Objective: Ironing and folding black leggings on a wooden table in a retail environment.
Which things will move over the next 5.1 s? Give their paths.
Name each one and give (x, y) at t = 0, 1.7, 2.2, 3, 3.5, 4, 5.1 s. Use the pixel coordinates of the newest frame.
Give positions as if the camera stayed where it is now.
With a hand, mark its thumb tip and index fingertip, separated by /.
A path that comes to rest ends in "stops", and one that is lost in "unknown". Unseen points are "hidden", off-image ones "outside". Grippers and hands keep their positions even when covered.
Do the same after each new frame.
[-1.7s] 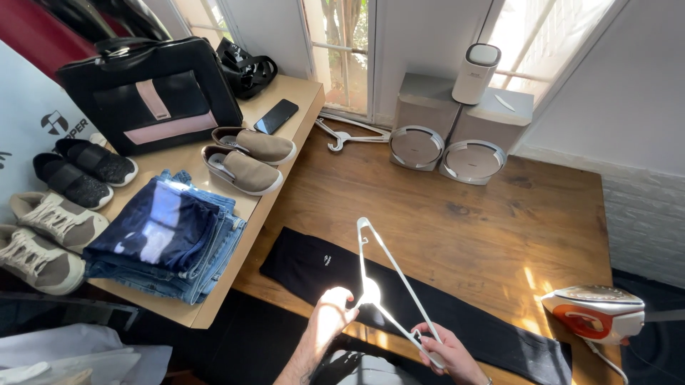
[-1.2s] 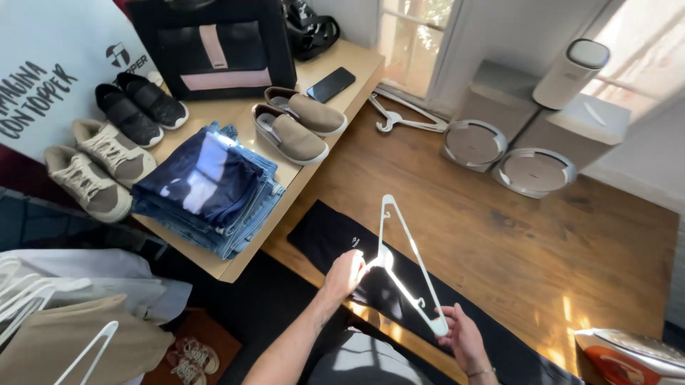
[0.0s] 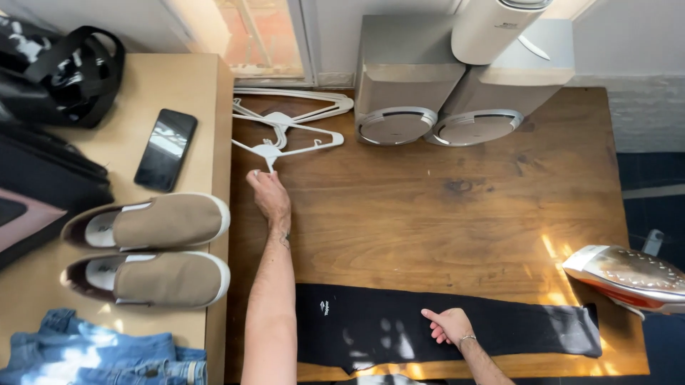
white plastic hanger: (274, 143) hidden hidden (271, 100) stops
black leggings: (417, 326) (417, 326) (417, 326) (417, 326) (417, 326) (417, 326) (403, 304)
right hand: (422, 310)/(432, 328) (415, 318)/(413, 335) outside outside outside outside (495, 310)/(499, 283)

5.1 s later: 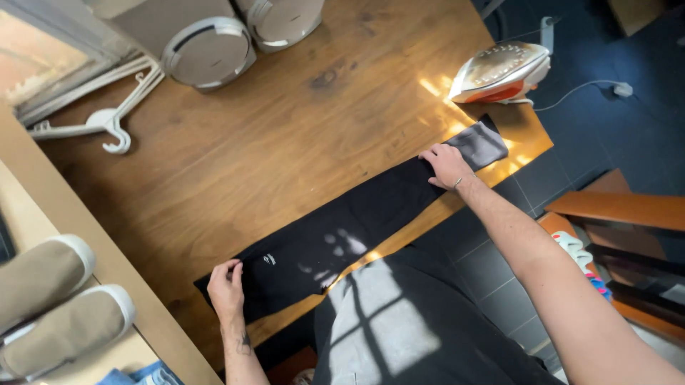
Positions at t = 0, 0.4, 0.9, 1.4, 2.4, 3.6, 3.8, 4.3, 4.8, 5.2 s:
black leggings: (348, 225) (343, 229) (289, 177) (267, 159) (268, 198) (278, 184) (294, 173) (311, 162) (313, 166) (314, 174)
left hand: (238, 264)/(238, 261) (262, 278)/(246, 274) (203, 230)/(179, 228) (183, 231)/(166, 226) (222, 309)/(213, 301) (398, 208)/(389, 182) (419, 203)/(411, 175) (272, 206)/(254, 200) (278, 247)/(232, 242) (278, 250)/(236, 244)
right hand: (429, 181)/(420, 157) (419, 185)/(414, 154) (374, 128)/(366, 99) (376, 104)/(366, 86) (408, 188)/(436, 155) (377, 79)/(413, 46) (384, 64)/(421, 31) (400, 156)/(408, 126) (447, 179)/(479, 158) (448, 177)/(480, 153)

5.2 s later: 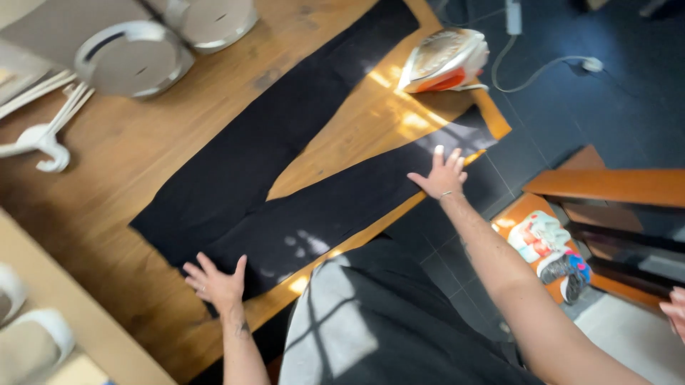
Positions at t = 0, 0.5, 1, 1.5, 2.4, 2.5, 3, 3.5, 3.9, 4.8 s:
orange and white steam iron: (444, 61) (444, 61) (444, 61) (444, 61) (450, 53) (451, 52) (565, 53) (537, 187) (488, 247) (250, 260)
left hand: (243, 259)/(199, 256) (245, 265)/(211, 262) (238, 241)/(226, 223) (275, 250)/(268, 240) (354, 231)/(347, 222) (364, 233)/(354, 217) (372, 238)/(360, 220) (375, 239)/(355, 218) (333, 240)/(321, 228) (225, 272)/(208, 235)
right hand: (409, 174)/(440, 147) (367, 211)/(376, 174) (357, 230)/(342, 232) (391, 214)/(383, 208) (458, 80)/(461, 63) (454, 76)/(457, 61) (564, 76)/(575, 59) (536, 201)/(536, 185) (500, 248)/(489, 232) (253, 266)/(254, 245)

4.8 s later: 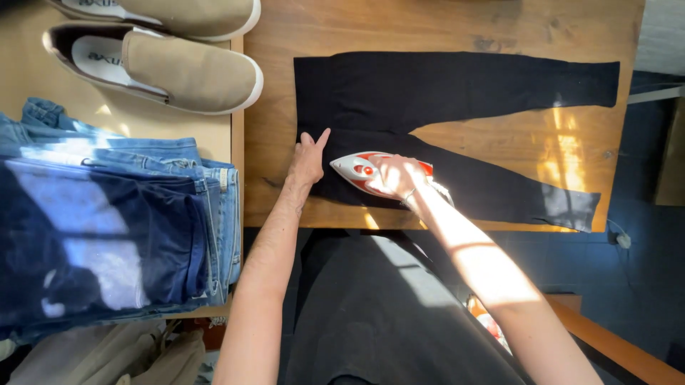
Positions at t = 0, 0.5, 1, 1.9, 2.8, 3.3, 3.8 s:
orange and white steam iron: (381, 174) (387, 169) (385, 169) (409, 176) (432, 185) (424, 181) (459, 182)
left hand: (313, 171)/(327, 130) (321, 188)/(325, 132) (322, 187)/(324, 130) (319, 187)/(319, 130) (344, 196)/(343, 147) (339, 201)/(342, 147) (335, 202)/(337, 146)
right hand: (367, 183)/(374, 167) (370, 174)/(378, 149) (367, 178)/(372, 154) (393, 181)/(400, 157) (424, 188)/(421, 175) (411, 188)/(419, 185) (440, 185)/(448, 164)

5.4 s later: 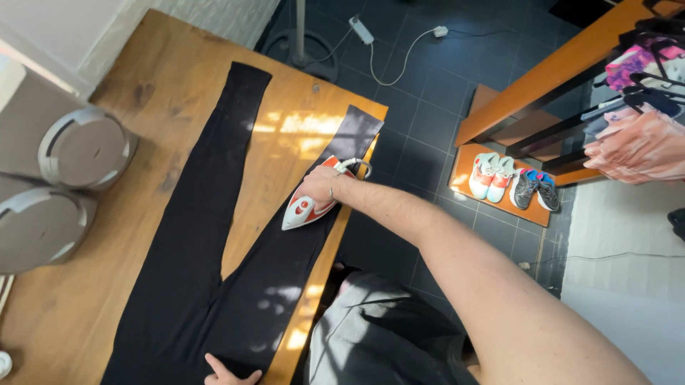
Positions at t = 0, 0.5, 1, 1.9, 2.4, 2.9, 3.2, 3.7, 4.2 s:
orange and white steam iron: (316, 195) (336, 163) (371, 171) (323, 195) (341, 157) (367, 121) (349, 144) (329, 175) (345, 145)
right hand: (315, 211)/(304, 202) (337, 175)/(317, 164) (364, 171)/(378, 167) (315, 178)/(319, 184) (339, 138)/(343, 144) (358, 98)/(359, 102) (344, 134)/(347, 136) (317, 167)/(322, 167) (342, 132)/(345, 132)

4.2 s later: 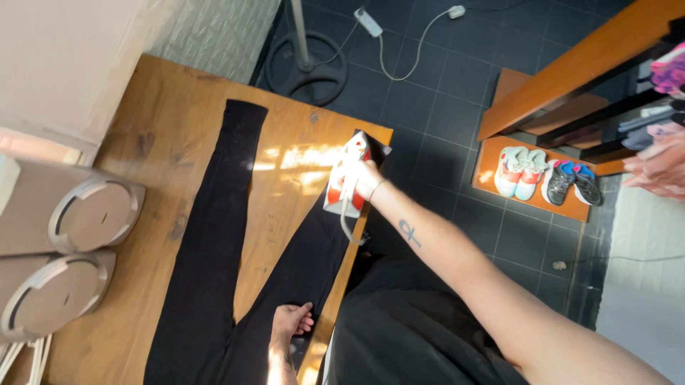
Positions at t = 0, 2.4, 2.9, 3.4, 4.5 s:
orange and white steam iron: (349, 175) (480, 224) (489, 254) (475, 219) (462, 245)
right hand: (345, 162)/(348, 162) (480, 209)/(483, 216) (488, 237)/(493, 244) (466, 236)/(477, 228) (455, 258)/(472, 251)

